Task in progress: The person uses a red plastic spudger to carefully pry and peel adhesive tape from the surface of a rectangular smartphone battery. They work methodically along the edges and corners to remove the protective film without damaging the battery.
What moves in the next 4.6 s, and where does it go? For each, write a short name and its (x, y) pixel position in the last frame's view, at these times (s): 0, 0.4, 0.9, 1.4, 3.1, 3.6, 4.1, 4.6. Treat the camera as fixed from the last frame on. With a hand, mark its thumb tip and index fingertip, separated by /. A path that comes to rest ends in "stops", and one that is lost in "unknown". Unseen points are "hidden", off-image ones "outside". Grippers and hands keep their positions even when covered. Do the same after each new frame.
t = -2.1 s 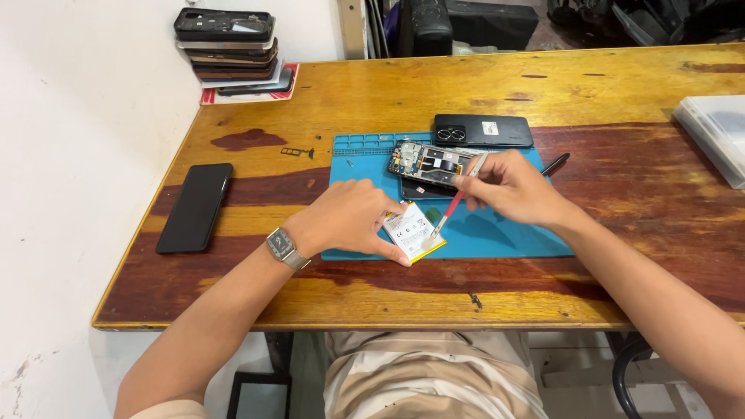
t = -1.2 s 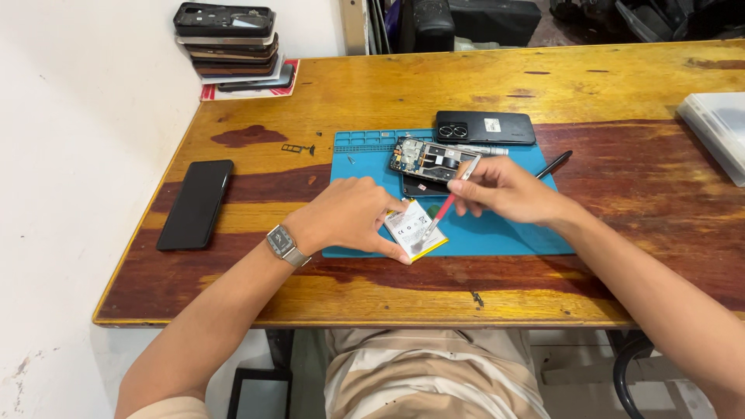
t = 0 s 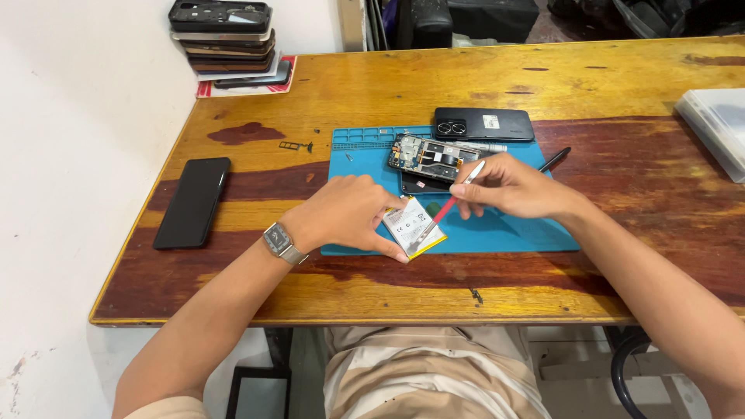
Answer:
white phone battery with yellow edges: (413, 228) (415, 229) (418, 232) (425, 233) (407, 178) (397, 174) (394, 216) (396, 215)
red-handled spudger: (449, 204) (454, 204) (475, 182) (484, 143) hidden (435, 248) (475, 155) (456, 164)
left hand: (400, 267)/(401, 209) (403, 268)/(404, 209) (406, 270)/(417, 208) (430, 246)/(428, 221) (393, 153)/(398, 165) (383, 148)/(391, 158) (410, 184)/(399, 197) (408, 183)/(394, 195)
right hand: (456, 191)/(459, 210) (463, 189)/(469, 210) (481, 164)/(485, 181) (501, 125)/(501, 148) unknown

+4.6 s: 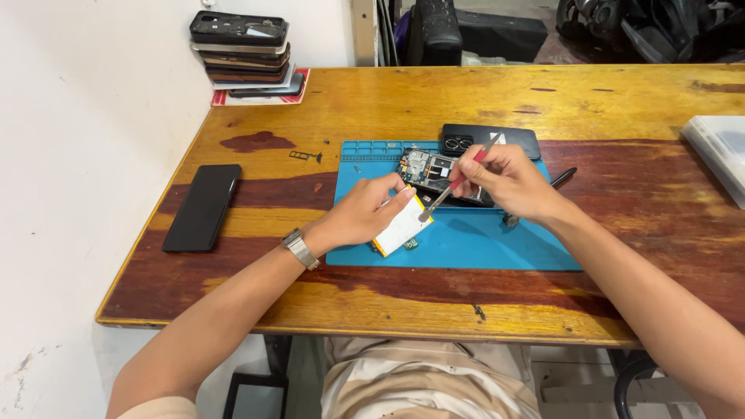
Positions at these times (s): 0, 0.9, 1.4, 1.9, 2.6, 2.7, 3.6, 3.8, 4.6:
white phone battery with yellow edges: (402, 225) (393, 175) (385, 169) (382, 177) (395, 181) (392, 178) (372, 138) (371, 138) (406, 162)
red-handled spudger: (461, 177) (481, 131) (454, 205) (451, 216) hidden hidden hidden hidden (492, 165)
left hand: (414, 194)/(400, 205) (399, 167)/(388, 159) (389, 156)/(372, 158) (391, 163)/(378, 150) (394, 167)/(382, 159) (391, 162)/(379, 156) (357, 136)/(346, 116) (357, 134)/(359, 117) (389, 153)/(381, 127)
right hand: (464, 162)/(456, 181) (497, 132)/(472, 135) (451, 199)/(447, 205) (440, 223)/(446, 226) (429, 238)/(448, 236) (422, 249)/(434, 247) (421, 226)/(411, 219) (422, 251)/(415, 243) (481, 166)/(484, 174)

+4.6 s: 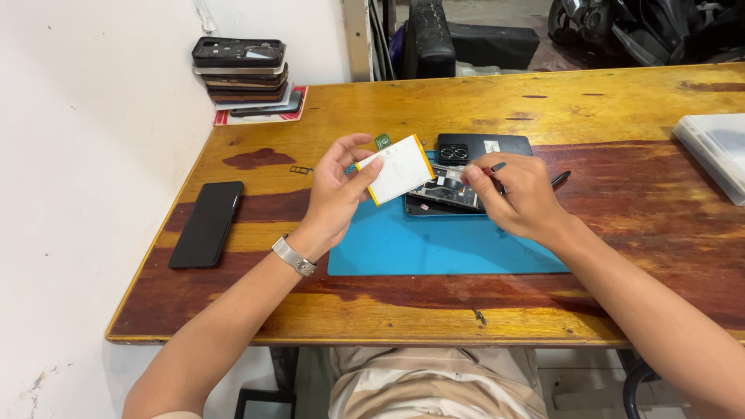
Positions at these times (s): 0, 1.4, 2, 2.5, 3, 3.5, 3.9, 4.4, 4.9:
white phone battery with yellow edges: (397, 170) (423, 210) (394, 211) (395, 217) stops
red-handled spudger: (480, 170) (470, 184) (451, 199) (470, 200) (466, 193) (474, 181) (479, 177) (470, 191) (468, 192)
left hand: (379, 162)/(371, 138) (427, 207)/(424, 193) (406, 191)/(400, 191) (406, 196)/(414, 193) (356, 150)/(415, 192) (345, 145)/(414, 192) (389, 170)/(416, 196) (402, 188)/(414, 192) (402, 190)/(413, 194)
right hand: (468, 171)/(472, 179) (446, 185)/(447, 197) (439, 207)/(445, 210) (439, 203)/(427, 194) (440, 191)/(426, 191) (462, 167)/(439, 180) (462, 166)/(443, 178) (446, 184)/(433, 196) (447, 181)/(434, 195)

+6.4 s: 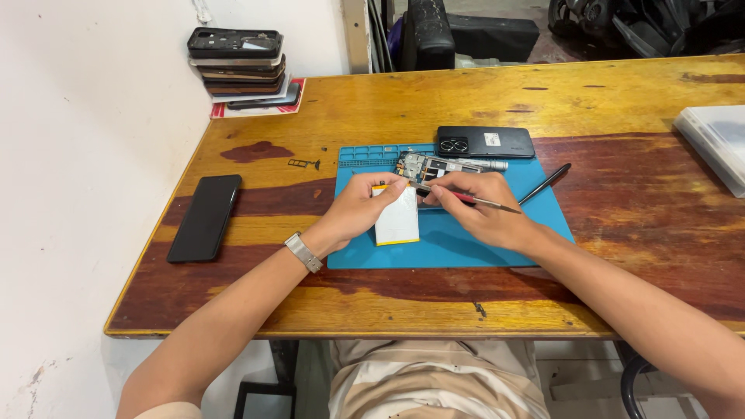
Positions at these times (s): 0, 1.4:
white phone battery with yellow edges: (397, 215) (400, 239)
left hand: (405, 184)/(416, 189) (399, 216)/(404, 204)
right hand: (436, 193)/(429, 189) (452, 200)/(474, 160)

